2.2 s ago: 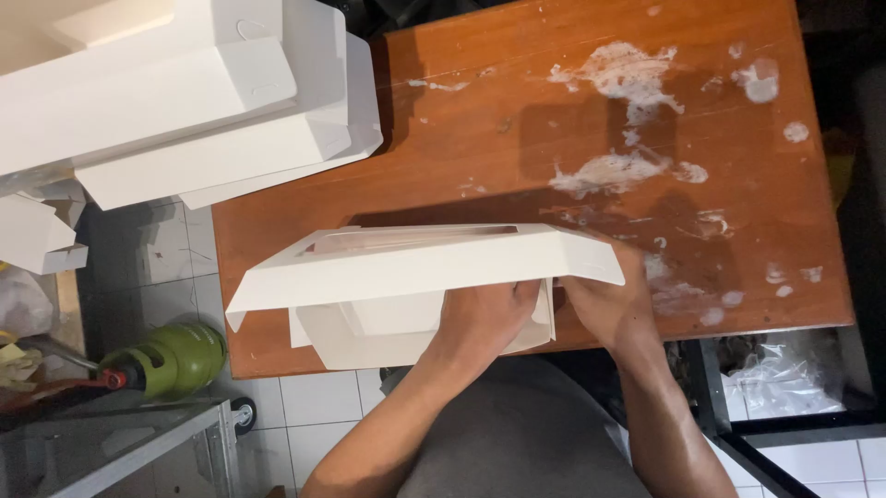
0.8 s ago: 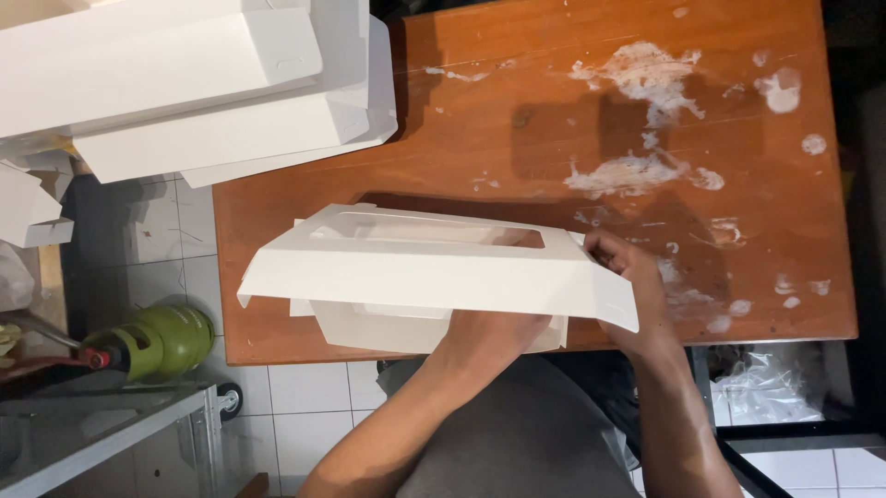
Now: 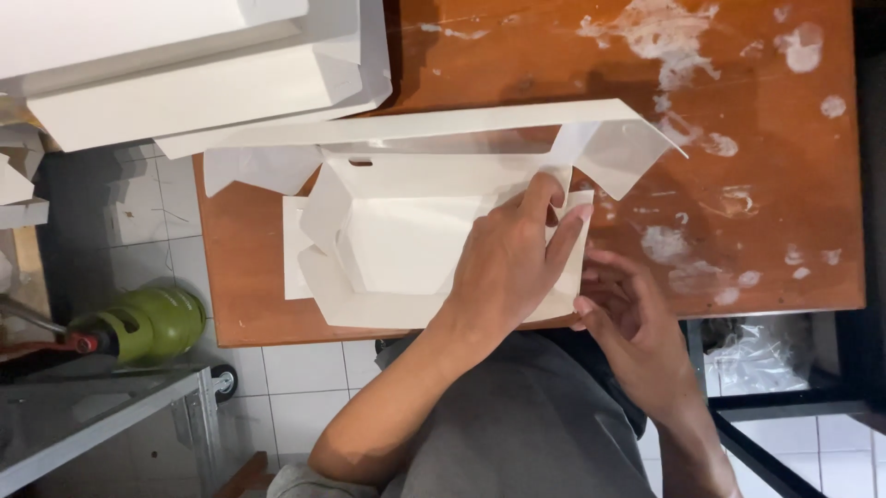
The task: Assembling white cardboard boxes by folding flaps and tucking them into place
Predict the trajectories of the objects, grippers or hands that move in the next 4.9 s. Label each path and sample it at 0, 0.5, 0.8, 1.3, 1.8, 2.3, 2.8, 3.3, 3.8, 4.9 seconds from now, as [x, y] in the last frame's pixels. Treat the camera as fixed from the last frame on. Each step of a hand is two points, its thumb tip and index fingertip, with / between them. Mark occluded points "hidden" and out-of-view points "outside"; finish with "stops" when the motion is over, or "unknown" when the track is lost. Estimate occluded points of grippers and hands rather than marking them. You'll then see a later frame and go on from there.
white cardboard box with window lid: [436, 214] [433, 218] [431, 217] [430, 222] [440, 211] [441, 208] [439, 206] [438, 204] [438, 205] [462, 176]
left hand: [584, 209]/[552, 211] [559, 308]/[538, 306] [556, 314]/[552, 306] [565, 301]/[549, 305] [557, 301]/[555, 307] [564, 300]/[558, 312] [572, 287]/[552, 299] [554, 284]/[548, 296] [560, 289]/[552, 299] [605, 257]/[596, 260]
right hand: [581, 302]/[589, 257] [591, 296]/[587, 277] [573, 291]/[568, 292] [583, 293]/[575, 310] [587, 270]/[576, 279] [593, 276]/[581, 283] [569, 292]/[576, 288] [577, 283]/[577, 292] [577, 285]/[575, 285] [611, 231]/[608, 244]

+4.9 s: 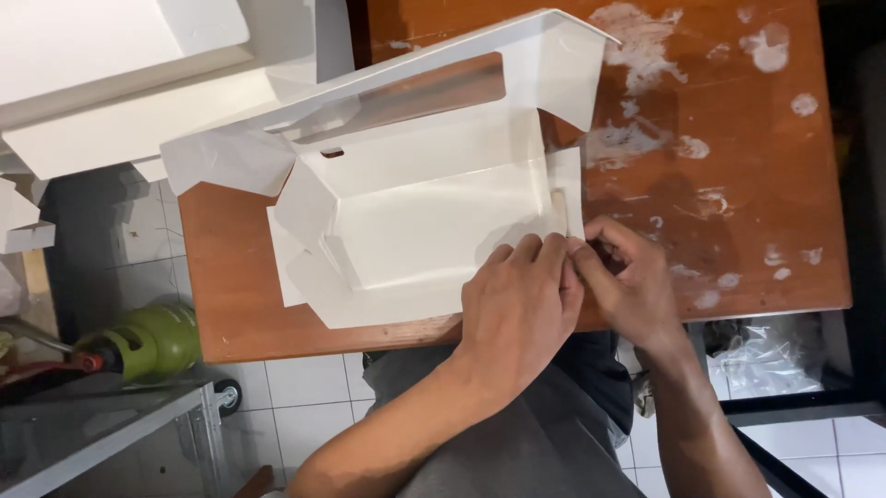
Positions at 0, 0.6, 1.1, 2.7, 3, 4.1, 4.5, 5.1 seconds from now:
white cardboard box with window lid: [422, 191] [455, 166] [480, 187] hidden hidden hidden hidden hidden
white cardboard box with window lid: [104, 48] [104, 48] [104, 48] [104, 48] [104, 48] [104, 48] [104, 48] outside
left hand: [564, 267]/[555, 271] [548, 242]/[545, 254] [459, 233]/[457, 210] [337, 229]/[359, 220] [379, 255]/[401, 243] [408, 266]/[416, 245] [398, 281]/[403, 257] [368, 295]/[373, 274]
right hand: [574, 241]/[571, 254] [595, 231]/[587, 235] [663, 225]/[650, 240] unknown

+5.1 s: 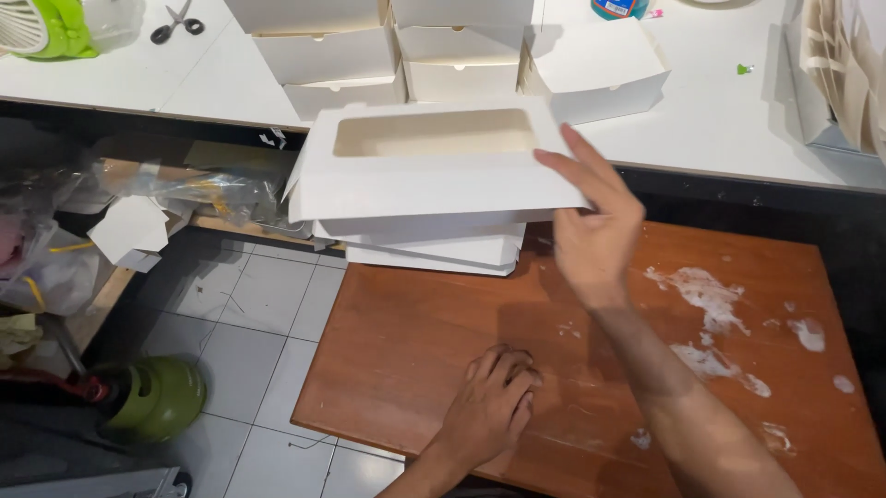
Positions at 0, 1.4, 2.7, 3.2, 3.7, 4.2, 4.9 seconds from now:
white cardboard box with window lid: [436, 163] [654, 359] [638, 353] [645, 391] [657, 408] [679, 368] [684, 404]
left hand: [527, 391]/[536, 377] [558, 279]/[591, 271] [539, 308]/[530, 332] [536, 372]/[538, 329] [542, 360]/[535, 337] [577, 313]/[570, 324] [558, 349]/[568, 340]
right hand: [570, 204]/[545, 153] [747, 444]/[756, 408] [546, 364]/[535, 345] [533, 362]/[529, 367] [550, 372]/[555, 389] [572, 342]/[572, 348] [590, 358]/[566, 360]

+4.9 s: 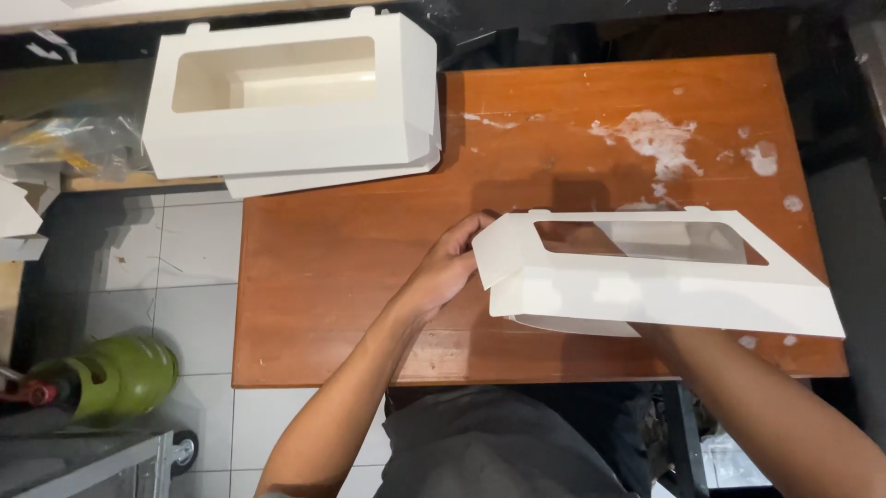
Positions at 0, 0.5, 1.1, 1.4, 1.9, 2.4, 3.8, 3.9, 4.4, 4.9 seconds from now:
white cardboard box with window lid: [644, 273] [616, 262] [601, 259] [599, 259] [591, 262] [578, 268] [627, 227] [626, 225] [620, 229] [626, 222]
left hand: [502, 249]/[512, 236] [484, 253]/[496, 246] [490, 260]/[492, 270] [485, 258]/[478, 271] [480, 257]/[477, 265] [475, 252]/[474, 263] [497, 237]/[487, 240] [495, 235]/[486, 239] [493, 239]/[485, 244] [486, 244]/[484, 243]
right hand: [542, 246]/[518, 253] [501, 275]/[510, 287] [506, 258]/[522, 295] [509, 265]/[535, 297] [480, 251]/[505, 276] [478, 251]/[501, 270] [559, 226]/[564, 228] [557, 237]/[562, 238] [565, 267]/[571, 266] [562, 260]/[570, 257]

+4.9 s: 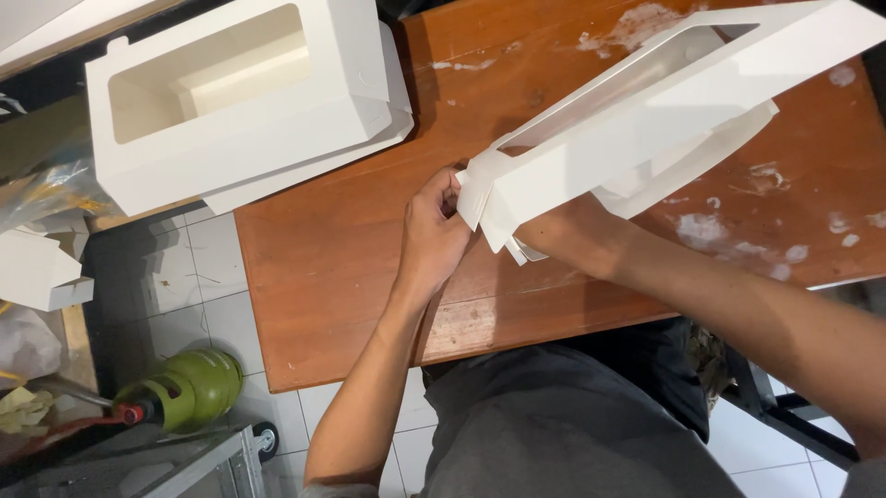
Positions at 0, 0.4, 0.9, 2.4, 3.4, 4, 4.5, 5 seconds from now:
white cardboard box with window lid: [637, 138] [638, 140] [622, 145] [639, 201] [620, 180] [583, 163] [608, 164] [611, 147]
left hand: [478, 201]/[475, 201] [478, 200]/[474, 204] [462, 202]/[463, 211] [492, 234]/[481, 211] [474, 270]/[479, 277] [477, 265]/[481, 271] [480, 253]/[482, 260] [480, 233]/[475, 241]
right hand: [576, 194]/[584, 189] [572, 198]/[581, 192] [576, 206]/[585, 199] [564, 223]/[571, 222] [547, 226]/[554, 230] [506, 249]/[519, 261] [505, 244]/[521, 263] [507, 240]/[517, 250]

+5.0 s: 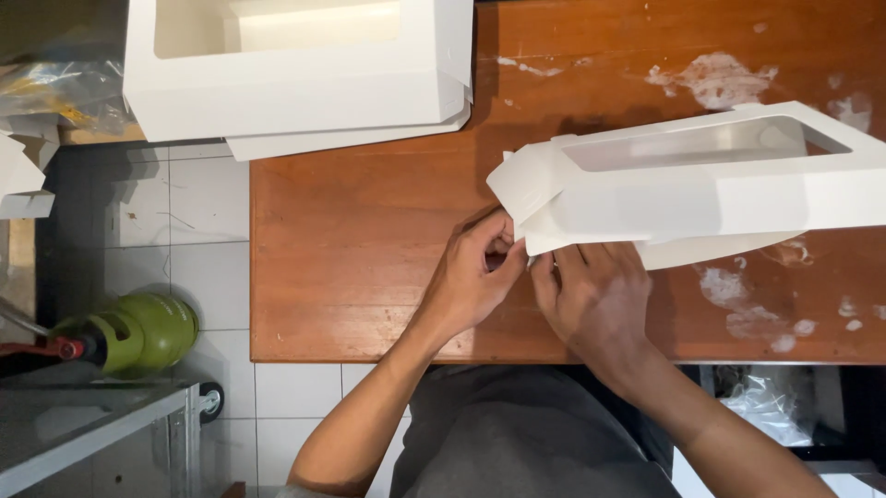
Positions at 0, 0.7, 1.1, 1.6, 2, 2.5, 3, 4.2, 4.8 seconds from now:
white cardboard box with window lid: [685, 187] [678, 208] [667, 202] [677, 211] [673, 216] [669, 243] [674, 229] [674, 252] [707, 200]
left hand: [525, 242]/[518, 250] [528, 237]/[488, 173] [534, 173]/[531, 170] [539, 173]/[522, 189] [526, 209]/[503, 180] [508, 232]/[505, 232] [491, 223]/[484, 229] [447, 225]/[449, 185] [474, 229]/[470, 207]
right hand: [552, 255]/[559, 268] [561, 237]/[580, 267] [547, 236]/[558, 270] [547, 204]/[530, 213] [542, 211]/[535, 216] [519, 217]/[519, 216] [518, 222]/[523, 214] [779, 234]/[781, 195] [862, 218]/[830, 192]

